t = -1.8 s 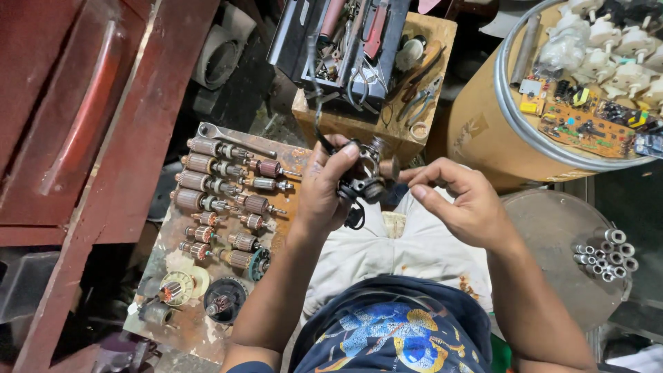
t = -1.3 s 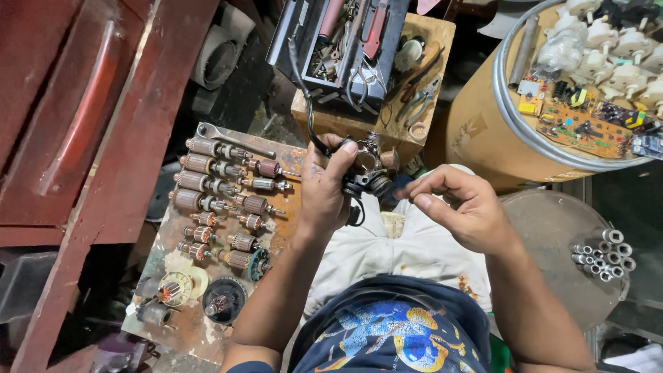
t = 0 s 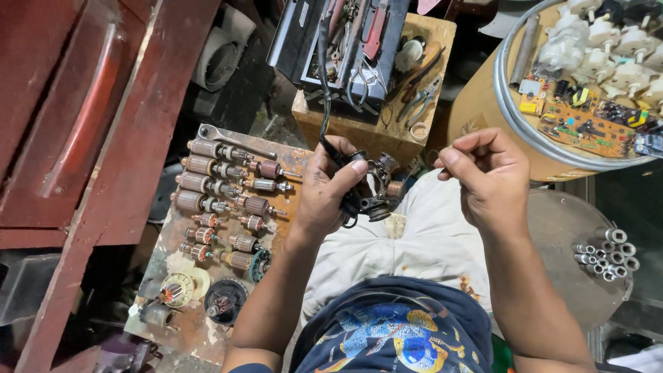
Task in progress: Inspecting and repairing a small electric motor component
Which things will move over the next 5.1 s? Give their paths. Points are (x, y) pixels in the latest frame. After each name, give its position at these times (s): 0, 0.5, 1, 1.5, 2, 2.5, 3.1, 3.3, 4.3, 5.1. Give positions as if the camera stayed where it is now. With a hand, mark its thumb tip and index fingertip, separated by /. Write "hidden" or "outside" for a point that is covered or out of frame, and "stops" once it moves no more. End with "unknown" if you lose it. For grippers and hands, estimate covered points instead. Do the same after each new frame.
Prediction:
motor stator with copper coils and black cable: (371, 186) (375, 186) (375, 187) (376, 192) (367, 171) (376, 180) (365, 173) (360, 171) (379, 185) (368, 179)
left hand: (363, 166)/(352, 155) (366, 165)/(354, 156) (363, 164)/(353, 155) (369, 171)/(361, 156) (352, 148)/(342, 146) (374, 162)/(355, 154) (350, 153)/(341, 148) (344, 148)/(340, 145) (376, 168)/(359, 157) (358, 156)/(353, 151)
right hand: (447, 152)/(460, 147) (433, 176)/(425, 148) (407, 201)/(406, 200) (422, 173)/(414, 175) (407, 210)/(402, 217) (435, 171)/(422, 163) (418, 186)/(413, 177) (451, 158)/(443, 165) (424, 164)/(418, 167) (425, 173)/(417, 164)

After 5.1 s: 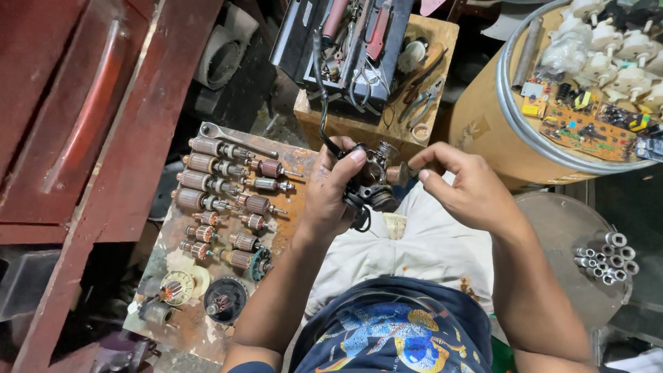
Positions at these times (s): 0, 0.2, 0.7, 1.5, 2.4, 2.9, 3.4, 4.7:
motor stator with copper coils and black cable: (370, 178) (366, 177) (371, 172) (368, 166) (369, 174) (374, 178) (374, 179) (382, 194)
left hand: (360, 155)/(355, 150) (354, 155)/(351, 151) (356, 152)/(352, 151) (356, 147)/(344, 147) (355, 152)/(355, 149) (358, 154)/(358, 152) (363, 158)/(369, 154) (381, 174)/(367, 162)
right hand: (427, 172)/(419, 164) (442, 162)/(414, 141) (412, 180)/(410, 178) (426, 212)/(417, 211) (417, 178)/(426, 150) (409, 181)/(403, 179) (411, 181)/(406, 176) (459, 139)/(455, 139)

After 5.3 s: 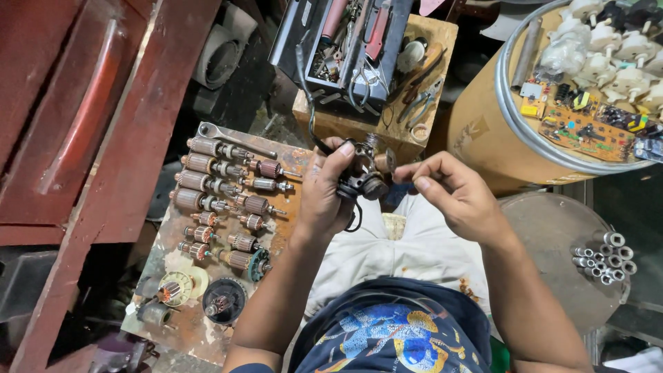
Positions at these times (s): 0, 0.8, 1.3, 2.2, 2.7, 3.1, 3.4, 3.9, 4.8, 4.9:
motor stator with copper coils and black cable: (362, 170) (368, 175) (367, 168) (370, 177) (366, 170) (374, 173) (375, 181) (369, 178) (372, 171) (367, 170)
left hand: (345, 146)/(342, 146) (352, 150)/(344, 150) (358, 150)/(343, 149) (360, 152)/(350, 149) (352, 147)/(342, 147) (369, 156)/(353, 151) (366, 157)/(356, 150) (361, 153)/(350, 147) (363, 153)/(348, 147) (354, 149)/(344, 147)
right hand: (421, 183)/(418, 183) (421, 189)/(417, 185) (440, 208)/(435, 205) (418, 188)/(416, 182) (425, 203)/(421, 199) (446, 198)/(444, 196) (425, 179)/(421, 176) (418, 191)/(414, 184) (433, 212)/(432, 209) (423, 206)/(420, 202)

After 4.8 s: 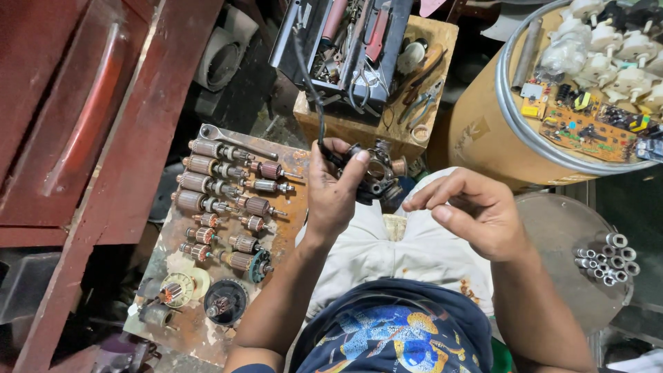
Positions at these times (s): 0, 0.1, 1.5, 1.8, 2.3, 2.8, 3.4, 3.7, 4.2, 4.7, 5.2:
motor stator with copper coils and black cable: (373, 172) (368, 171) (379, 179) (376, 182) (373, 180) (373, 172) (369, 172) (373, 179) (373, 169) (381, 188) (378, 203)
left hand: (364, 155)/(349, 149) (355, 150)/(345, 148) (376, 165)/(360, 157) (368, 164)/(354, 156) (364, 160)/(351, 154) (365, 159)/(348, 154) (353, 154)/(342, 152) (360, 157)/(349, 154) (363, 155)/(347, 149) (378, 172)/(362, 161) (375, 184)/(363, 169)
right hand: (434, 213)/(433, 210) (423, 208)/(421, 203) (443, 202)/(442, 195) (421, 183)/(419, 174) (424, 190)/(418, 179) (423, 202)/(426, 185) (415, 187)/(420, 169) (401, 192)/(398, 186) (421, 205)/(418, 204) (453, 157)/(448, 156) (475, 144)/(468, 141)

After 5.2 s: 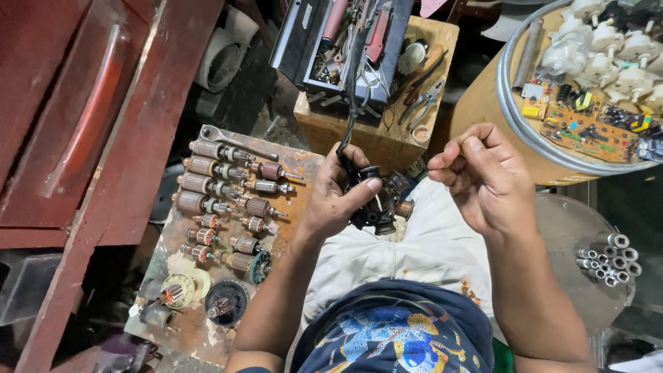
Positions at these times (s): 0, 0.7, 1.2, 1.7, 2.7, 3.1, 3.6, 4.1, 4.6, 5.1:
motor stator with copper coils and black cable: (378, 201) (377, 190) (360, 166) (375, 174) (380, 185) (370, 171) (370, 171) (366, 169) (371, 178) (376, 180)
left hand: (375, 182)/(363, 167) (368, 167)/(356, 156) (347, 146)/(334, 144) (366, 158)/(352, 154) (374, 165)/(359, 158) (355, 152)/(342, 149) (357, 152)/(344, 149) (351, 151)/(338, 147) (365, 159)/(350, 152) (362, 160)/(348, 153)
right hand: (477, 142)/(470, 139) (431, 156)/(424, 150) (421, 205)/(414, 203) (462, 192)/(460, 184) (436, 169)/(436, 158) (424, 206)/(419, 199) (429, 211)/(422, 205) (424, 207)/(418, 199) (419, 193)/(411, 182) (425, 178)/(420, 161)

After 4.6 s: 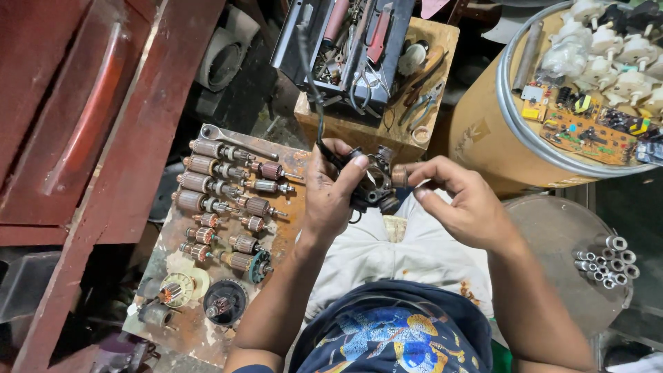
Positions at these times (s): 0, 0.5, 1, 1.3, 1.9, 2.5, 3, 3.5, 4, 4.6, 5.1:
motor stator with copper coils and black cable: (371, 179) (376, 181) (362, 164) (354, 164) (360, 168) (366, 166) (370, 177) (370, 176) (371, 174) (380, 189) (379, 186)
left hand: (365, 161)/(351, 154) (362, 161)/(348, 154) (350, 149)/(332, 146) (336, 145)/(323, 143) (345, 147)/(333, 146) (351, 143)/(338, 143) (359, 156)/(346, 152) (358, 152)/(349, 150) (365, 155)/(350, 152) (379, 167)/(363, 159) (374, 163)/(362, 156)
right hand: (419, 194)/(411, 183) (425, 180)/(420, 163) (425, 200)/(427, 187) (441, 164)/(450, 154) (447, 158)/(450, 151) (391, 189)/(398, 172) (429, 152)/(428, 158) (404, 188)/(398, 183) (421, 207)/(414, 205) (428, 164)/(425, 162) (428, 170)/(424, 169)

